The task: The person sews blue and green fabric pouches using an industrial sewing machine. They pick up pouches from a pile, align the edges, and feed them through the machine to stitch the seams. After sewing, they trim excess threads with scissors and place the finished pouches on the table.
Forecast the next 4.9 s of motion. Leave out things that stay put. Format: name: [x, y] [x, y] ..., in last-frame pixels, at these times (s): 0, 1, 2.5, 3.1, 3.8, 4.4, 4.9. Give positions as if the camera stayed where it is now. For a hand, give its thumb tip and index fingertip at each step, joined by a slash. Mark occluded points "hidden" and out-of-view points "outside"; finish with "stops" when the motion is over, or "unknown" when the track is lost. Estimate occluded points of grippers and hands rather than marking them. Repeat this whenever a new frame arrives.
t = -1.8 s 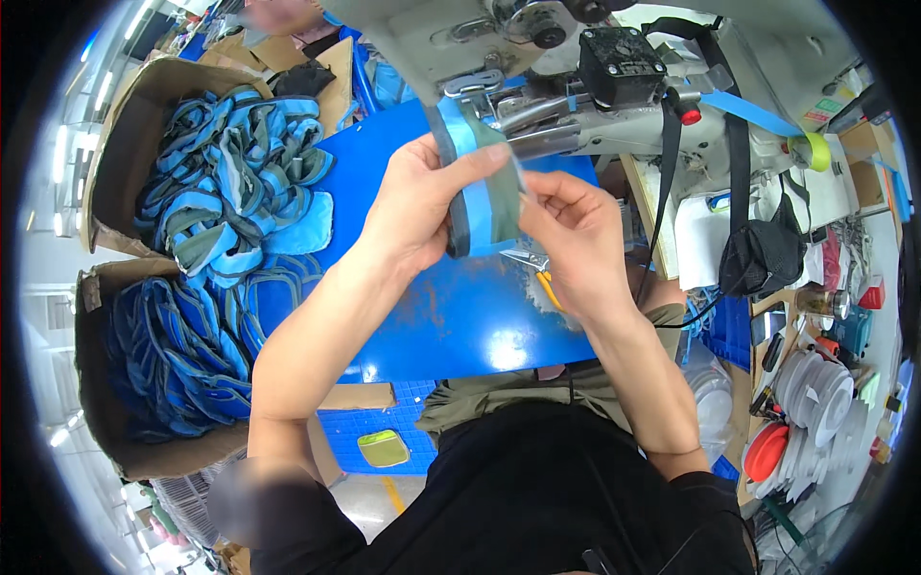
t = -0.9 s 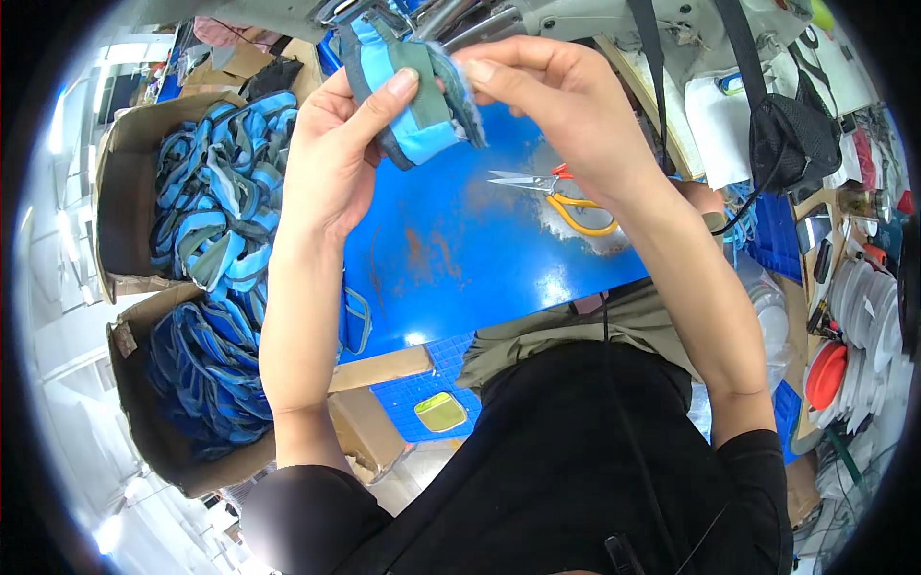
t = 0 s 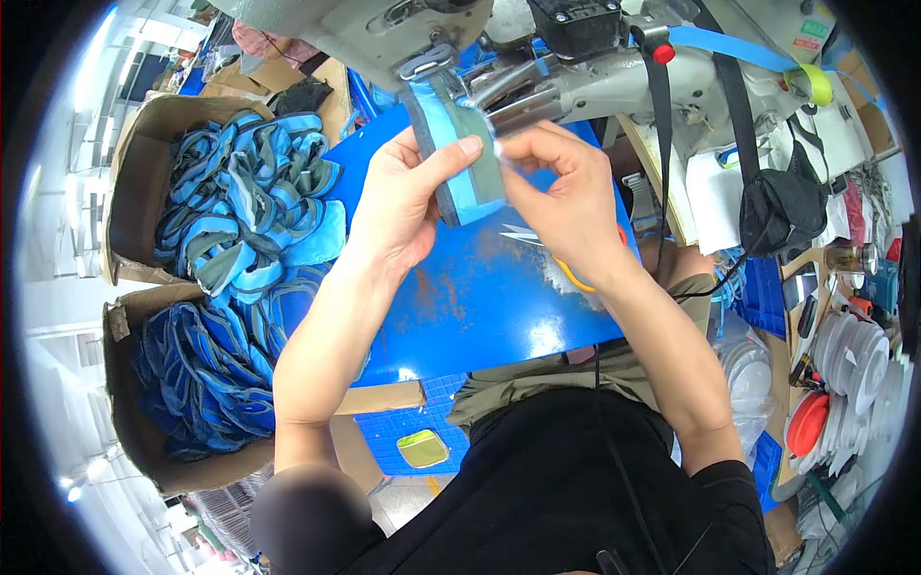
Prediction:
left hand: [474, 145]/[472, 132] [449, 138]/[455, 116] [453, 126]/[451, 107] [453, 128]/[450, 99] [445, 139]/[452, 128] [462, 137]/[466, 130] [456, 125]/[461, 120]
right hand: [496, 170]/[497, 155] [500, 134]/[489, 133] [489, 166]/[488, 142] [488, 173]/[485, 150] [483, 179]/[482, 159] [496, 189]/[489, 167] [497, 170]/[491, 149]

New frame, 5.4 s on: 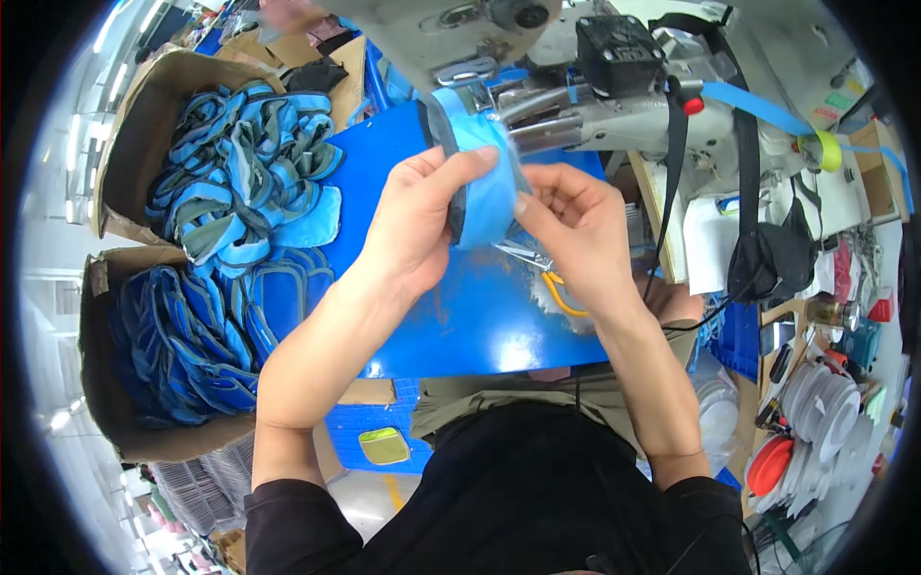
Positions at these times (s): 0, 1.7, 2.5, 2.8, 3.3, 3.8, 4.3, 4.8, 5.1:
blue and green zippered pouch: [478, 170] [460, 161] [462, 174] [461, 158] [476, 184] [473, 177] [478, 206] [482, 199] [483, 193]
left hand: [488, 153]/[497, 161] [481, 140]/[489, 142] [466, 151]/[470, 138] [486, 165]/[478, 140] [491, 138]/[481, 124] [475, 136]/[470, 119] [454, 105]/[464, 103] [505, 201]/[481, 164] [538, 277]/[527, 242]
right hand: [510, 200]/[506, 178] [494, 174]/[505, 150] [494, 178]/[496, 159] [496, 179]/[500, 159] [501, 167]/[498, 148] [482, 190]/[493, 161] [500, 187]/[495, 164] [509, 202]/[500, 176] [553, 215]/[543, 192]

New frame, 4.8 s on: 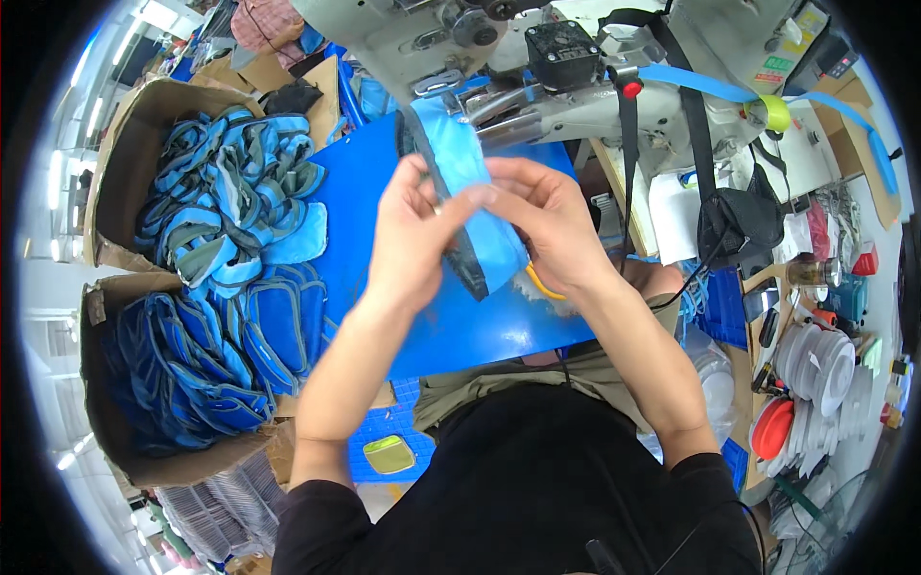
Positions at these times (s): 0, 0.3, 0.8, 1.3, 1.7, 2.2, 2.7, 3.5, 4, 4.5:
blue and green zippered pouch: [460, 194] [461, 189] [461, 192] [470, 204] [460, 191] [459, 135] [436, 127] [454, 274] [454, 277] [430, 287]
scissors with red and yellow handles: [537, 269] [537, 269] [537, 269] [537, 269] [537, 269] [537, 269] [537, 269] [553, 257] [565, 268] [498, 259]
left hand: [481, 193]/[457, 163] [517, 258]/[504, 228] [515, 267]/[513, 247] [429, 129]/[444, 134] [414, 102]/[433, 102] [392, 84]/[418, 90] [473, 147]/[477, 146] [364, 264]/[395, 250] [362, 264]/[390, 249] [390, 278]/[408, 256]
right hand: [484, 193]/[474, 173] [523, 201]/[514, 183] [569, 122]/[555, 128] [477, 167]/[465, 157] [483, 169]/[469, 161] [583, 143]/[579, 125] unknown

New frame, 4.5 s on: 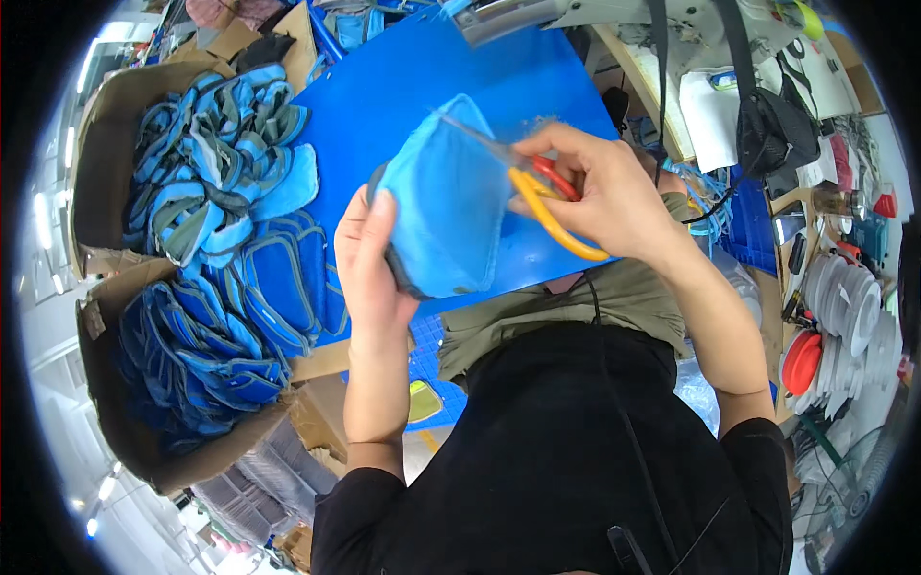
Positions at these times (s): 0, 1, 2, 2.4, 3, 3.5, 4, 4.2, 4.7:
blue and green zippered pouch: [439, 204] [502, 237] [545, 419] [548, 412] [544, 336] [576, 295] [579, 276] [569, 272] [587, 263]
scissors with red and yellow handles: [518, 165] [551, 158] stops
left hand: [389, 199]/[408, 171] [450, 195]/[447, 177] [469, 432]/[510, 393] [443, 429]/[476, 383] [487, 298]/[492, 281] [526, 234]/[543, 224] [510, 217]/[557, 223] [497, 210]/[550, 224] [578, 208]/[576, 220]
right hand: [525, 209]/[538, 158] [506, 194]/[514, 182] [563, 386]/[575, 391] [556, 367]/[563, 387] [622, 283]/[587, 288] [609, 219]/[601, 247] [625, 210]/[655, 244] [621, 215]/[647, 245] [608, 219]/[613, 234]

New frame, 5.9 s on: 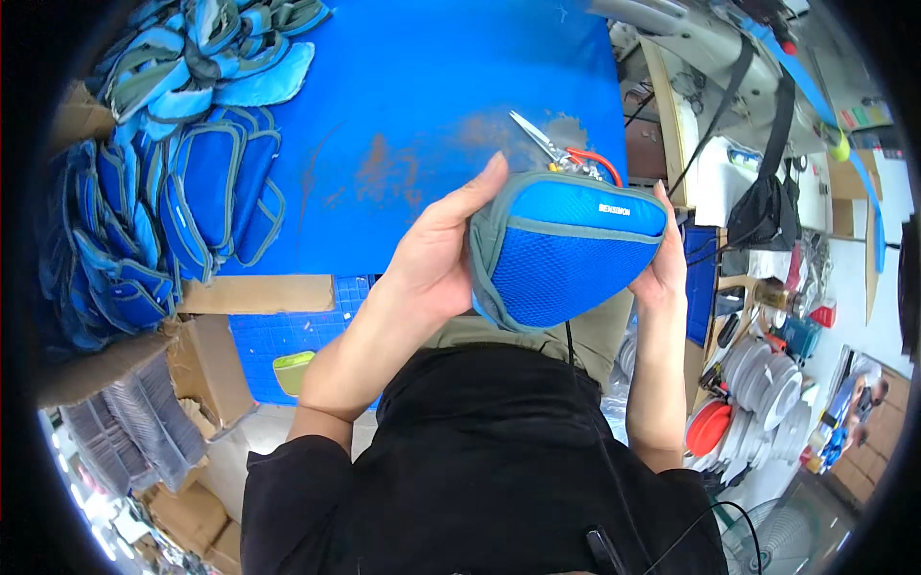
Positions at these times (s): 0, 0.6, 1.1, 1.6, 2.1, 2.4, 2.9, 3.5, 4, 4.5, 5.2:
blue and green zippered pouch: [564, 247] [504, 223] [514, 219] [545, 211] [541, 224] [536, 237] [523, 199] [497, 210] outside outside hidden
blue and green fabric loop with zipper: hidden hidden hidden hidden hidden hidden hidden hidden hidden [208, 5] [423, 79]
left hand: [486, 153]/[545, 172] [398, 132]/[448, 137] [411, 138]/[461, 143] [429, 145]/[477, 143] [419, 147]/[472, 148] [398, 174]/[456, 160] [421, 157]/[422, 143] [409, 171]/[371, 190] [422, 86]/[406, 71] [217, 40]/[216, 37] [320, 14]/outside
right hand: [662, 189]/[626, 192] [647, 180]/[614, 174] [659, 200]/[626, 183] [661, 177]/[634, 165] [676, 201]/[647, 189] [682, 241]/[661, 237] [612, 214]/[642, 232] [584, 213]/[604, 224] [570, 258]/[581, 241] [554, 253]/[563, 239] [447, 171]/[457, 119]

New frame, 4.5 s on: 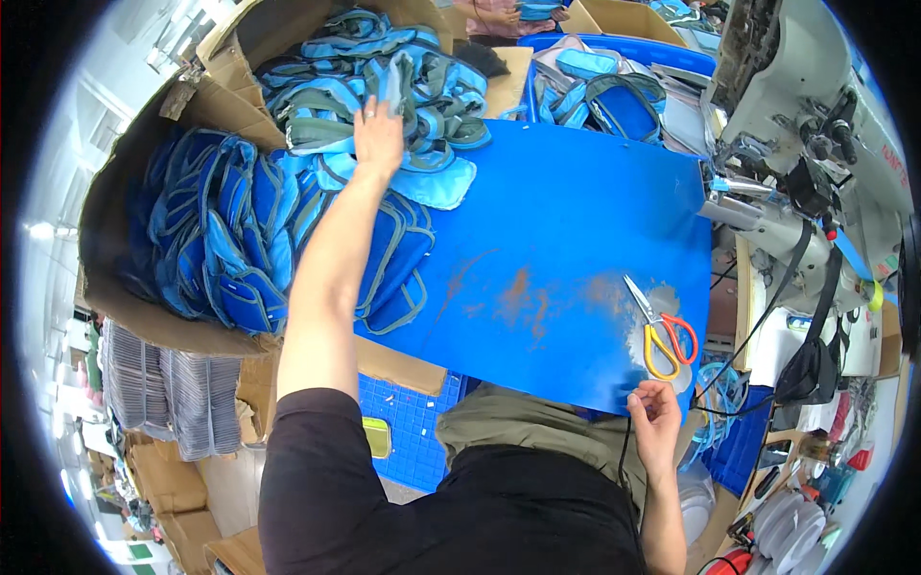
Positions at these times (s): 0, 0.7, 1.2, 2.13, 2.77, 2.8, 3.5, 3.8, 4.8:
blue and green fabric loop with zipper: [391, 89] [584, 263] [684, 354] [583, 348] [555, 333] [558, 332] [550, 334] [553, 339] [543, 337]
left hand: [394, 127]/[393, 123] [535, 200]/[570, 194] [588, 348]/[585, 333] [536, 355]/[535, 342] [498, 309]/[527, 295] [504, 315]/[538, 300] [491, 340]/[499, 321] [523, 357]/[546, 320] [517, 362]/[517, 353]
right hand: [632, 399]/[641, 389] [581, 328]/[594, 291] [781, 377]/[786, 380] [603, 377]/[619, 356] [588, 400]/[593, 394] [584, 400]/[590, 394] [604, 369]/[606, 351] [581, 370]/[577, 331] [558, 376]/[565, 364]

